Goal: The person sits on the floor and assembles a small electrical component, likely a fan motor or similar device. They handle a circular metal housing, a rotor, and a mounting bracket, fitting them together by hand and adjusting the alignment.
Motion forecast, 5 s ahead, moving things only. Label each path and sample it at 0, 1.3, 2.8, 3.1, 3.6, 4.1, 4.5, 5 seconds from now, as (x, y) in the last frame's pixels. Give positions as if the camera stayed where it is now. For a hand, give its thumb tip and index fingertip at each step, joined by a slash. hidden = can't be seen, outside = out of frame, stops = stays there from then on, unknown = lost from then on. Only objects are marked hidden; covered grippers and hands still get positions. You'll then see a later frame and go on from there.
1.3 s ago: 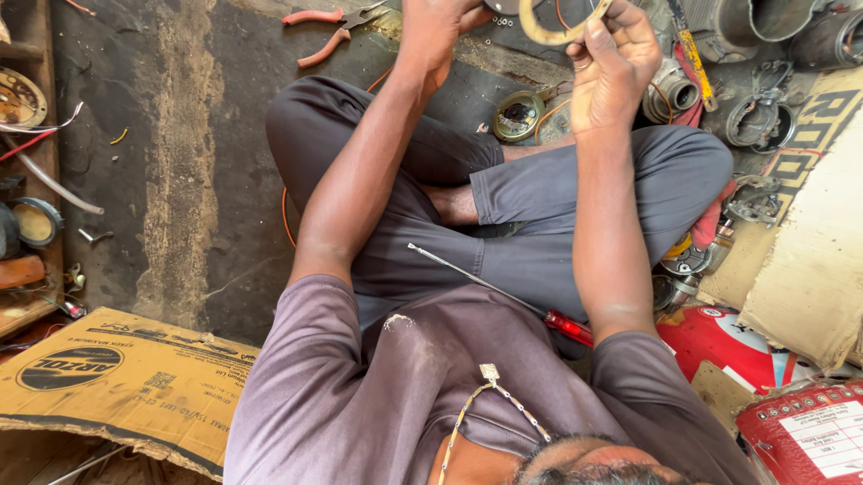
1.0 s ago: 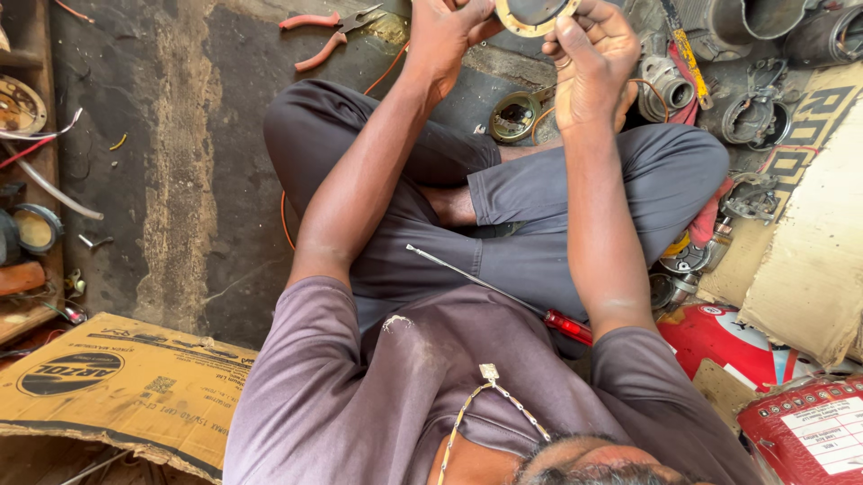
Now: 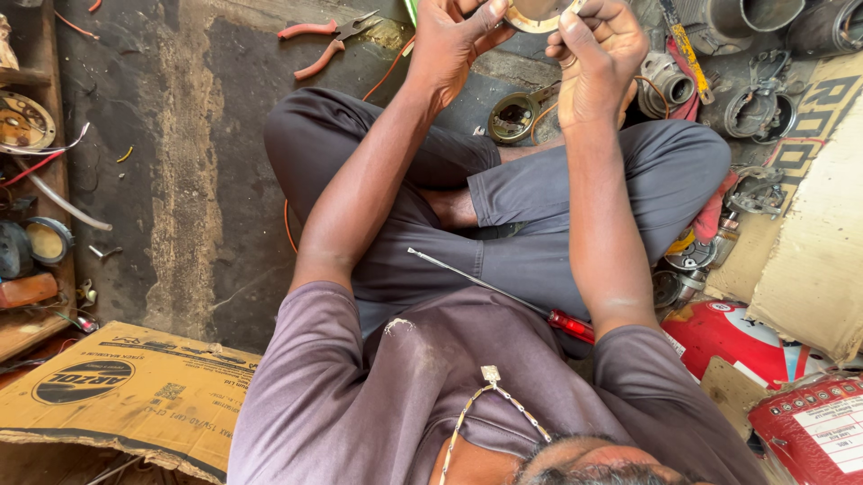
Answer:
dark diaphragm disc with centre stud: (539, 4) (537, 7) (534, 11) (536, 9) (542, 12) (544, 22) (538, 16) (537, 13)
tan gasket ring: (541, 7) (537, 10) (534, 14) (536, 12) (542, 16) (544, 24) (538, 18) (537, 15)
left hand: (498, 3)/outside (502, 6)/outside (503, 3)/outside (506, 8)/(501, 2) (512, 17)/(502, 5) (518, 17)/(512, 5) (511, 8)/outside (504, 2)/(498, 2)
right hand: (571, 14)/(581, 13) (571, 15)/outside (573, 13)/outside (572, 16)/outside (581, 16)/(602, 2) (582, 29)/outside (581, 23)/outside (577, 30)/outside

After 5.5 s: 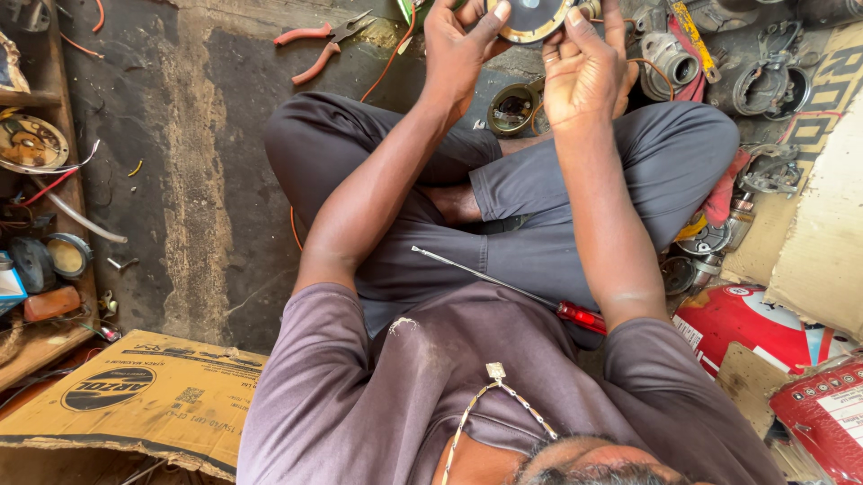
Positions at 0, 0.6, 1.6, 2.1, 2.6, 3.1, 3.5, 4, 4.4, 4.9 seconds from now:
brass-coloured round housing with bracket: (514, 109) (514, 109) (514, 109) (514, 109) (514, 109) (514, 109) (516, 119) (529, 70) (541, 28) (541, 28)
dark diaphragm disc with centre stud: (529, 7) (542, 9) (539, 19) (534, 17) (541, 16) (528, 2) outside outside outside outside
left hand: (502, 6)/outside (514, 23)/outside (530, 43)/outside (527, 37)/(519, 4) (529, 44)/(530, 3) (516, 34)/outside outside outside outside outside
right hand: (577, 18)/outside (578, 24)/outside (580, 22)/(587, 3) (576, 20)/outside (581, 37)/outside (571, 39)/outside (534, 111)/(508, 83) (536, 53)/(531, 52) (585, 32)/outside (577, 43)/outside

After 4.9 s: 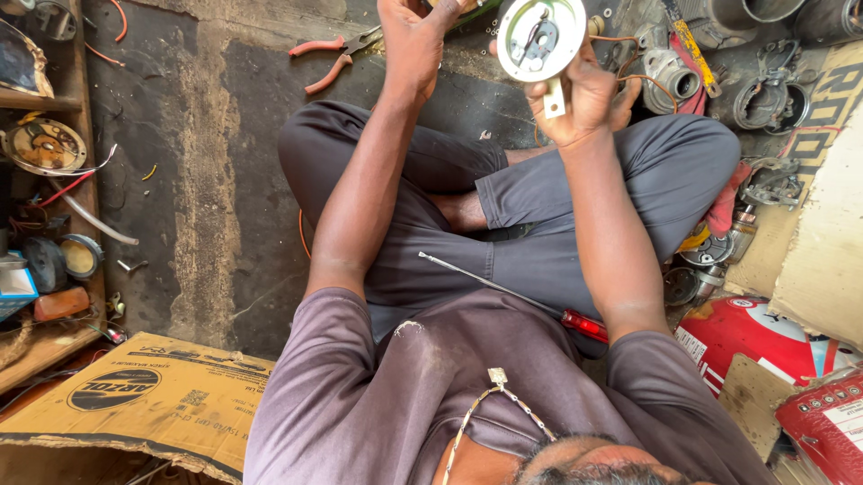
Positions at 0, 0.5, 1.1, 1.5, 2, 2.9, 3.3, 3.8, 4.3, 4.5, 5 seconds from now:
brass-coloured round housing with bracket: (542, 35) (537, 43) (539, 42) (536, 38) (533, 41) (591, 9) (617, 2) (598, 16) (619, 56) (603, 49) (590, 24)
dark diaphragm disc with centre stud: (450, 3) (470, 1) outside (489, 3) (497, 8) outside outside outside stops
tan gasket ring: hidden (470, 4) (478, 1) (486, 5) (492, 8) outside outside outside stops
left hand: outside (474, 5)/outside (477, 12)/outside (493, 22)/outside (504, 31)/outside (498, 19)/outside (484, 11)/outside stops
right hand: (577, 50)/outside (515, 77)/(567, 10) (520, 77)/(571, 10) (520, 71)/(564, 9) (512, 71)/(565, 7) (625, 35)/outside (651, 77)/outside (673, 46)/outside (664, 74)/outside (651, 34)/(595, 14) (628, 36)/outside

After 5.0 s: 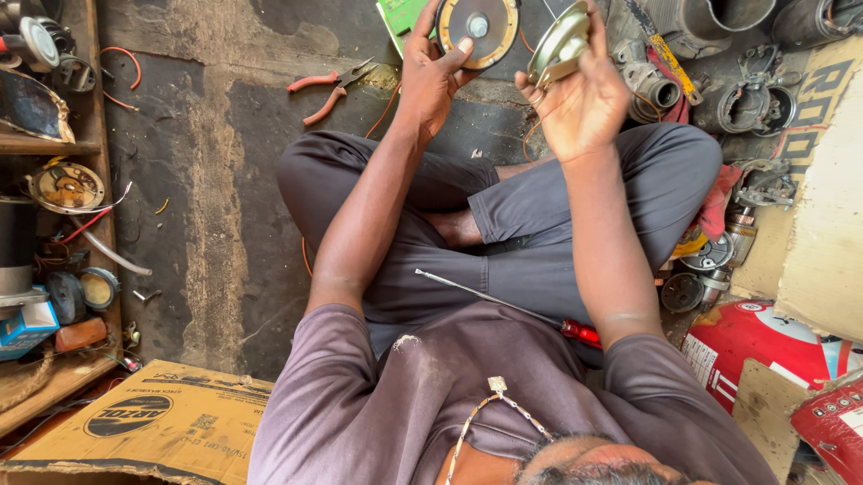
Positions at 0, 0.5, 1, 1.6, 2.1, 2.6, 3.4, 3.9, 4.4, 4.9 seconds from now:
brass-coloured round housing with bracket: (561, 44) (565, 54) (535, 62) (522, 57) (521, 61) (529, 58) (542, 57) (544, 57) (543, 58) (514, 43)
dark diaphragm disc with centre stud: (477, 26) (481, 28) (494, 39) (508, 43) (513, 45) (522, 45) (537, 46) (539, 47) (538, 45) hidden
tan gasket ring: (477, 26) (481, 28) (494, 39) (510, 45) (516, 48) hidden hidden hidden hidden hidden
left hand: (469, 43)/outside (473, 45)/outside (475, 72)/(471, 4) (487, 94)/(499, 9) (484, 102)/(504, 11) (510, 102)/(514, 16) (515, 116)/(522, 22) (514, 115)/(522, 22) (521, 111)/(520, 26) (484, 95)/(481, 13)
right hand: (597, 54)/(589, 2) (518, 94)/(595, 4) (501, 90)/(568, 18) (506, 94)/(555, 19) (504, 99)/(546, 25) (503, 96)/(561, 29) (504, 81)/(581, 38) (505, 82)/(585, 45) (499, 81)/(587, 44) (522, 81)/(581, 21)

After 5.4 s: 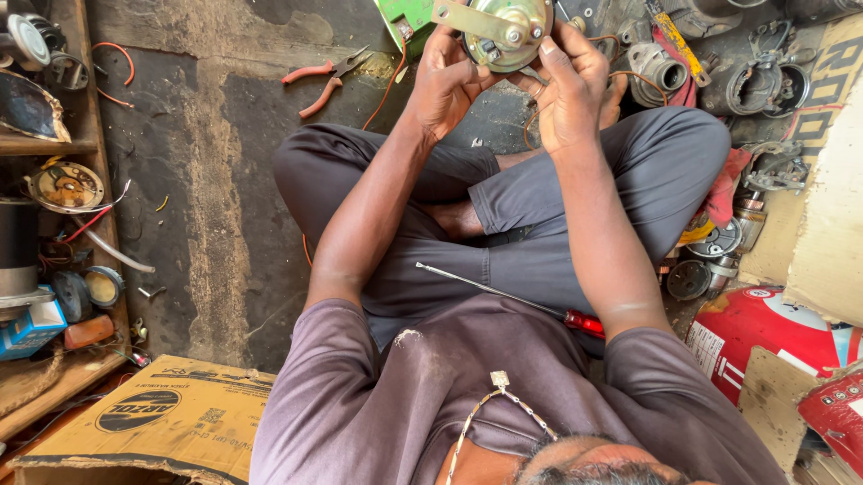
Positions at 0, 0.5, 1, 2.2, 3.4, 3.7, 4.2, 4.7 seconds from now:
brass-coloured round housing with bracket: (507, 27) (501, 30) (496, 29) (487, 26) (492, 20) (520, 20) (516, 19) (505, 25)
dark diaphragm disc with centre stud: hidden hidden (496, 13) hidden (492, 5) (519, 5) (514, 6) (502, 12)
left hand: (482, 70)/(486, 5) (491, 46)/outside (491, 51)/outside (471, 36)/outside (489, 46)/outside (518, 67)/outside (514, 67)/outside (499, 69)/outside
right hand: (548, 42)/(534, 18) (539, 46)/(527, 22) (532, 50)/(526, 25) (521, 51)/(523, 17) (519, 52)/(506, 53) (540, 47)/(529, 38) (541, 46)/(527, 41) (523, 50)/(516, 48)

